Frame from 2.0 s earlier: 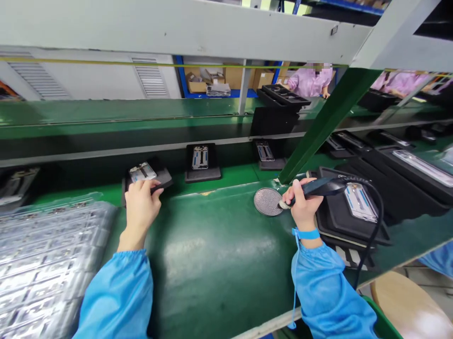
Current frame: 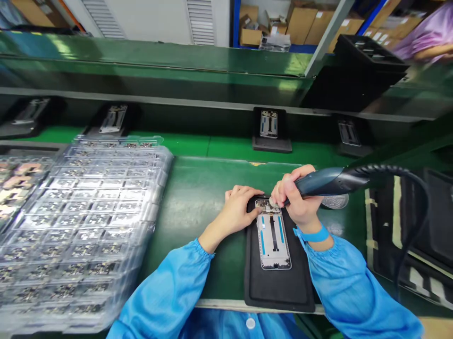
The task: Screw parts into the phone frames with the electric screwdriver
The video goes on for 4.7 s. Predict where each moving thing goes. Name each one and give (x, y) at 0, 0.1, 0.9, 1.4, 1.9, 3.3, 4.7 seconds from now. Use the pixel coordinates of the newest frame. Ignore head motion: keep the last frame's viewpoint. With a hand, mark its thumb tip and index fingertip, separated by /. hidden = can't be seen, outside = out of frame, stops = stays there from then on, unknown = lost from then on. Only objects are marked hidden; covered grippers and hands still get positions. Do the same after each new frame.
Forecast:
electric screwdriver: (320, 183) (320, 182) (311, 179) (318, 202) (320, 199) (362, 191) (417, 183)
black tray with phone frame: (277, 250) (277, 249) (278, 248) (275, 246) (275, 246) (275, 246) (273, 216)
left hand: (258, 209)/(264, 196) (258, 209)/(264, 196) (259, 209)/(265, 196) (198, 211)/(195, 218) (89, 163)/(73, 161) (271, 258)/(276, 259) (265, 229)/(274, 207)
right hand: (283, 180)/(293, 181) (283, 179)/(293, 181) (268, 181)/(282, 182) (291, 194)/(309, 189) (298, 190)/(317, 191) (327, 177)/(328, 184) (380, 166)/(384, 176)

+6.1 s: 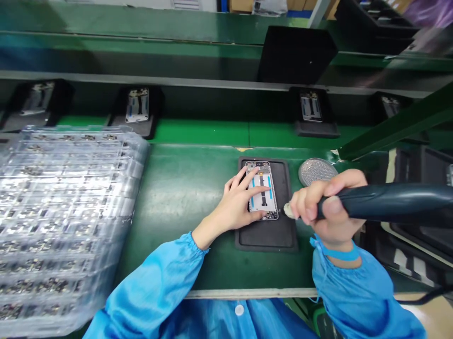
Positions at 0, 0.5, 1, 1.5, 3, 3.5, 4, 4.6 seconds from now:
electric screwdriver: (375, 202) (361, 205) (370, 196) (353, 192) hidden (361, 190) (402, 176) (406, 168)
black tray with phone frame: (265, 202) (265, 203) (267, 198) (268, 194) (268, 199) (259, 128) (272, 112) (272, 112)
black tray with phone frame: (137, 111) (137, 111) (137, 111) (137, 111) (137, 111) (137, 111) (184, 100) (244, 219)
left hand: (261, 215)/(270, 190) (265, 218)/(271, 192) (267, 220)/(268, 212) (262, 214)/(266, 215) (266, 218)/(272, 204) (238, 151)/(236, 132) (193, 128)/(195, 124) (239, 268)/(257, 272)
right hand: (333, 202)/(333, 199) (315, 205)/(321, 201) (358, 197)/(361, 193) (353, 198)/(354, 190) unknown

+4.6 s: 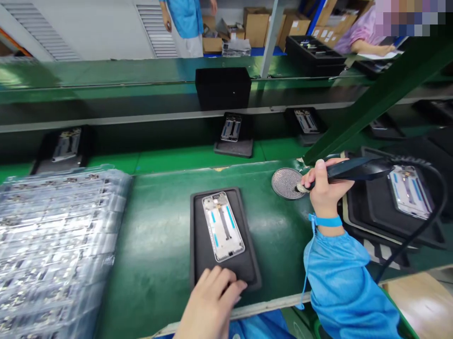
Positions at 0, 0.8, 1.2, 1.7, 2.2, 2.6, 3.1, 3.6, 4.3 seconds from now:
electric screwdriver: (345, 169) (339, 170) (295, 178) (255, 183) (263, 180) (260, 183) (259, 186) (260, 185) (255, 187)
black tray with phone frame: (224, 237) (232, 254) (233, 256) (233, 255) (238, 256) (239, 257) (241, 256) stops
left hand: (228, 289)/(245, 290) (226, 215)/(229, 204) (228, 214)/(230, 203) (232, 215)/(234, 205) (239, 218)/(240, 210) (238, 215)/(238, 215) (237, 215)/(238, 216) (232, 213)/(236, 204) (232, 214)/(237, 204)
right hand: (317, 160)/(325, 167) (310, 162)/(323, 166) (255, 178)/(272, 179) (223, 184)/(244, 184) (232, 179)/(251, 181) (231, 182)/(250, 183) (228, 188)/(248, 188) (229, 186)/(248, 185) (222, 190)/(242, 188)

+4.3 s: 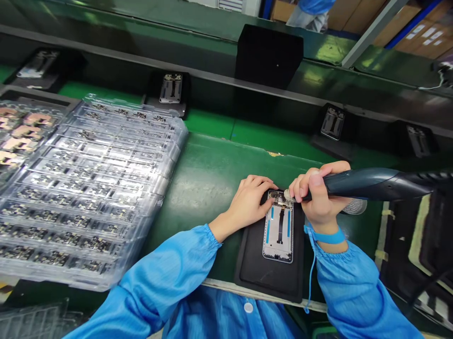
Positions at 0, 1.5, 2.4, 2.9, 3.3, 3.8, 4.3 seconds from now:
electric screwdriver: (354, 184) hidden (407, 214) (408, 213) outside (452, 192) (447, 190)
black tray with phone frame: (274, 240) (267, 235) (267, 235) (267, 235) (269, 234) (281, 205) (282, 205)
left hand: (270, 198)/(277, 192) (95, 129)/(73, 129) (267, 243)/(268, 248) (263, 243)/(266, 246) (263, 243)/(265, 241) (283, 215)/(282, 203) (284, 215)/(282, 204)

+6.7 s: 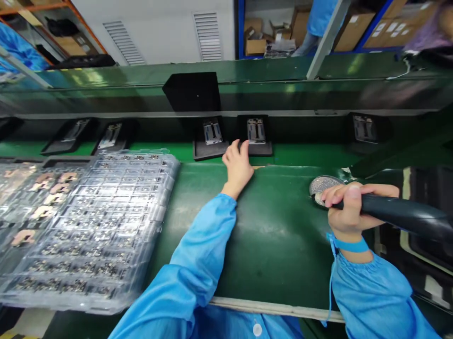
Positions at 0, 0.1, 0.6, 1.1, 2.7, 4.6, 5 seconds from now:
electric screwdriver: hidden (397, 201) (412, 173) (407, 174) (332, 179) (376, 224) (390, 230)
black tray with phone frame: (255, 135) (306, 134) stops
black tray with phone frame: (211, 137) (216, 134) (227, 154) (269, 227) (275, 252) stops
small dark phone part: hidden hidden hidden hidden hidden (133, 209) (295, 267)
left hand: (257, 159)/(250, 149) (238, 155)/(233, 147) (224, 176)/(222, 175) (271, 265)/(275, 265) (272, 210)/(277, 200) (143, 207)/(136, 209) (283, 264)/(285, 266)

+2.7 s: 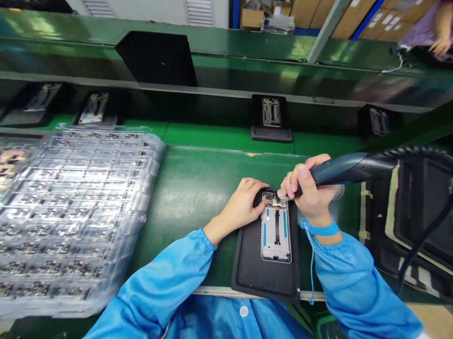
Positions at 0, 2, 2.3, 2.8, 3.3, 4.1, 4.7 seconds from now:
electric screwdriver: (338, 170) (370, 215) (385, 221) (407, 205) (432, 186) (406, 169) (395, 169)
black tray with phone frame: (270, 243) (269, 239) (269, 239) (269, 239) (264, 220) (263, 209) (265, 205)
small dark phone part: hidden (104, 200) (293, 258) (295, 255) (286, 235) (283, 221) (283, 221)
left hand: (266, 200)/(271, 190) (119, 197)/(110, 199) (274, 252)/(276, 254) (274, 252)/(276, 252) (272, 233)/(268, 231) (269, 224)/(268, 215) (271, 217)/(272, 212)
right hand: (296, 167)/(307, 170) (348, 201)/(361, 203) (345, 197)/(352, 202) unknown

